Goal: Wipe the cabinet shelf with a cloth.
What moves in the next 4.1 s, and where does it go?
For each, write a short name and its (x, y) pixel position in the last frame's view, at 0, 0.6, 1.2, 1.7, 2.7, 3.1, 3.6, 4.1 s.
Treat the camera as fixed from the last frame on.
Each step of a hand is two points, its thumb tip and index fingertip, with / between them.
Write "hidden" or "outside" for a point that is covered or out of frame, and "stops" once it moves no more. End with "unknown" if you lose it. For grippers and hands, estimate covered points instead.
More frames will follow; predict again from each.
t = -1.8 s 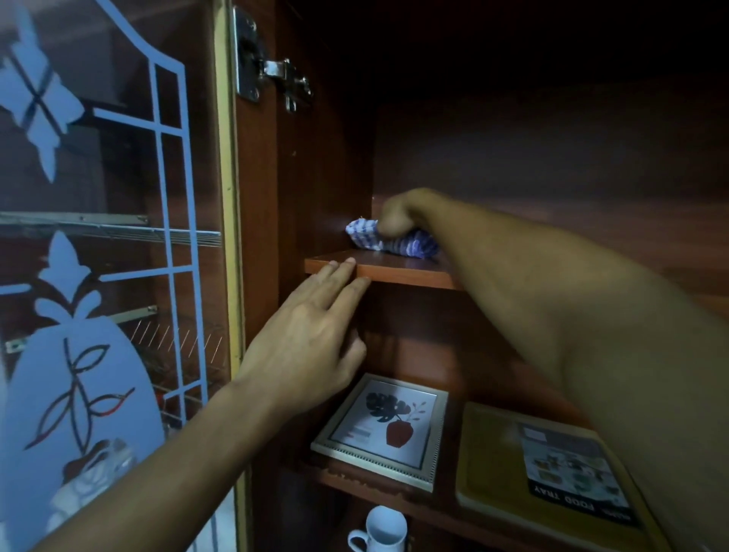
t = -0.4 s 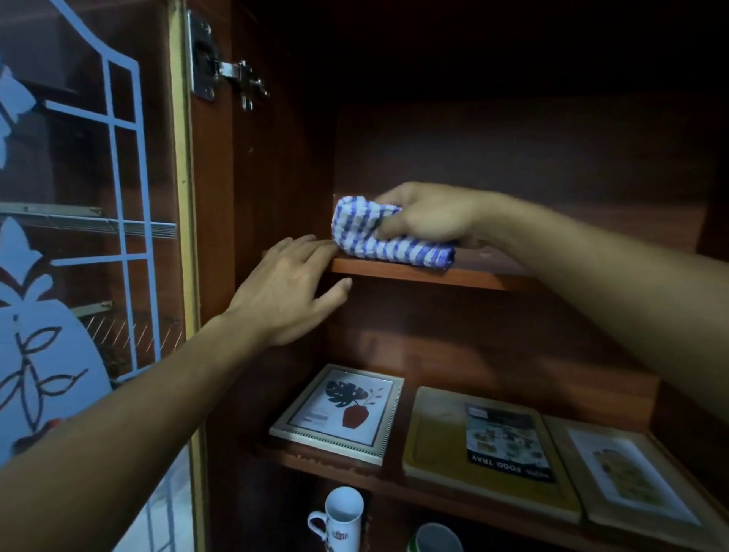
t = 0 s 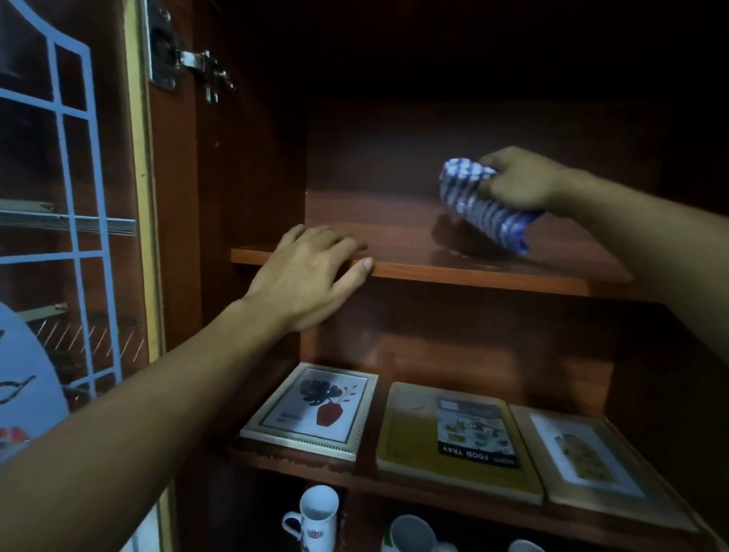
blue and white checkered cloth: (484, 207) (520, 248) (522, 185) (654, 248) (635, 209) (638, 254) (593, 243) (592, 236)
left hand: (369, 259)/(359, 246) (375, 262)/(369, 248) (390, 258)/(377, 240) (468, 269)/(447, 259) (488, 296)/(471, 262) (495, 299)/(473, 264) (493, 304)/(469, 260) (472, 327)/(454, 267)
right hand: (482, 188)/(480, 200) (503, 240)/(507, 245) (507, 173)/(485, 169) (638, 238)/(625, 225) (628, 191)/(627, 200) (646, 242)/(623, 248) (562, 236)/(547, 237) (569, 201)/(543, 202)

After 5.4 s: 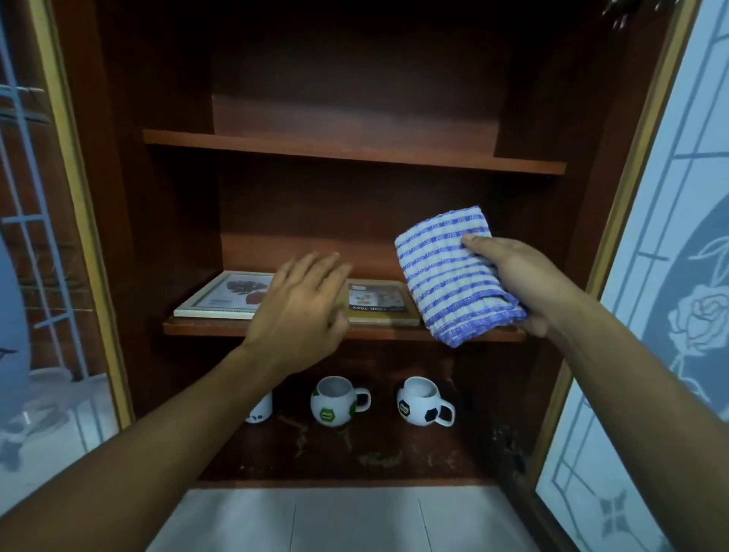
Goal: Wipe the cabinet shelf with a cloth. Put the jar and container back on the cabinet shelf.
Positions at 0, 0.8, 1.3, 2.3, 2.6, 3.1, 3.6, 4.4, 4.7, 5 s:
blue and white checkered cloth: (456, 277) (467, 495) (473, 540) stops
left hand: (339, 314)/(340, 271) (347, 399)/(342, 354) (349, 409)/(343, 364) (342, 444)/(337, 394) (342, 454)/(340, 398) (326, 489)/(328, 419) outside/(262, 491) outside unknown
right hand: (459, 238)/(439, 254) (473, 458)/(462, 468) (477, 502)/(472, 513) (460, 519)/(460, 472) (423, 485)/(434, 422) (382, 497)/(398, 403) outside/(353, 474) outside outside unknown

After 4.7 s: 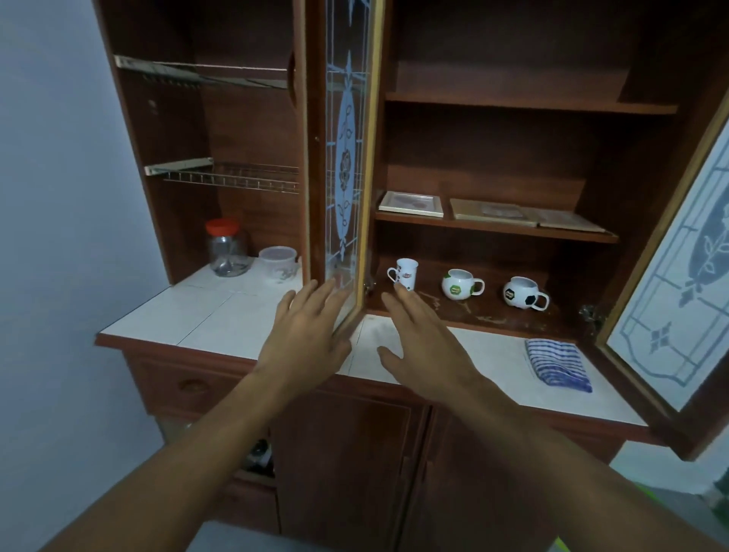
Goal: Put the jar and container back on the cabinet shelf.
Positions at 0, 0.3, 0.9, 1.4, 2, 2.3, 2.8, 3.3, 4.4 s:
left hand: (348, 331)/(346, 290) (288, 337)/(291, 294) (167, 331)/(179, 288) (156, 310)/(168, 272) (136, 294)/(156, 262) (154, 285)/(165, 257) (174, 269)/(184, 244) (193, 256)/(200, 236) (227, 233)/(230, 221)
right hand: (376, 342)/(383, 286) (324, 347)/(330, 291) (204, 340)/(221, 285) (188, 323)/(206, 276) (168, 306)/(192, 266) (179, 296)/(202, 261) (192, 277)/(211, 248) (216, 262)/(232, 237) (260, 261)/(282, 249)

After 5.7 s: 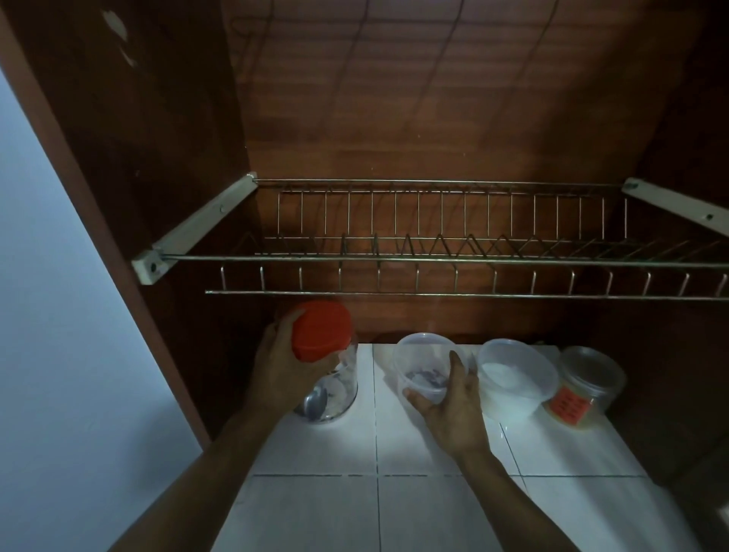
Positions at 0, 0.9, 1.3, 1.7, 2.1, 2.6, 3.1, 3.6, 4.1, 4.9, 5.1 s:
clear jar with red lid: (325, 360) (327, 356) (322, 368) (328, 404) (333, 465) outside outside hidden hidden hidden hidden
clear lidded plastic container: (426, 368) (429, 370) (436, 371) (456, 395) (481, 440) outside outside hidden hidden hidden hidden
left hand: (341, 358)/(302, 305) (348, 350)/(307, 295) (342, 363)/(304, 301) (349, 401)/(301, 325) (364, 468)/(300, 360) outside/(266, 457) unknown
right hand: (405, 389)/(452, 349) (409, 389)/(454, 344) (413, 396)/(462, 344) (435, 432)/(484, 364) (472, 498)/(528, 400) outside/(579, 523) outside unknown

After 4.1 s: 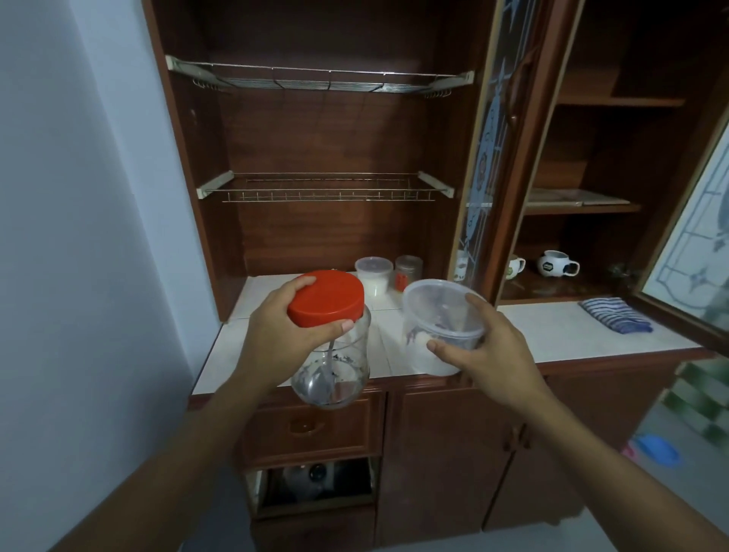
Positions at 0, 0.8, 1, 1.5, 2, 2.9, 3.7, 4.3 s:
clear jar with red lid: (330, 338) (493, 334) (518, 326) (602, 308) (637, 275) (593, 191) (561, 100) (568, 32)
clear lidded plastic container: (442, 326) (596, 318) (626, 315) (693, 290) (721, 261) (654, 192) (613, 106) (598, 55)
left hand: (349, 325)/(312, 272) (534, 312)/(471, 260) (559, 304)/(498, 251) (663, 282)/(577, 236) (691, 244)/(615, 207) (633, 159)/(579, 132) (597, 56)/(559, 40) outside
right hand: (428, 341)/(460, 291) (596, 333)/(605, 281) (624, 326)/(634, 278) (697, 300)/(699, 255) (722, 269)/(722, 226) (654, 194)/(653, 163) (605, 104)/(613, 82) (591, 45)/(601, 33)

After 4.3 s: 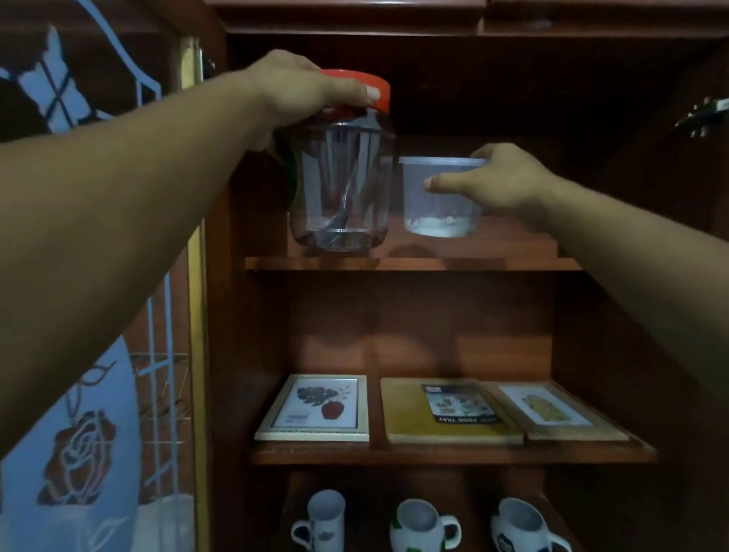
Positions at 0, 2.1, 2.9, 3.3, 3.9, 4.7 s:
clear jar with red lid: (341, 163) hidden (319, 202) stops
clear lidded plastic container: (441, 196) (402, 230) stops
right hand: (419, 181)/(460, 166) (388, 216)/(428, 203) (392, 211)/(439, 186) (394, 215)/(440, 186) (397, 274)/(427, 219) (421, 425)/(427, 310)

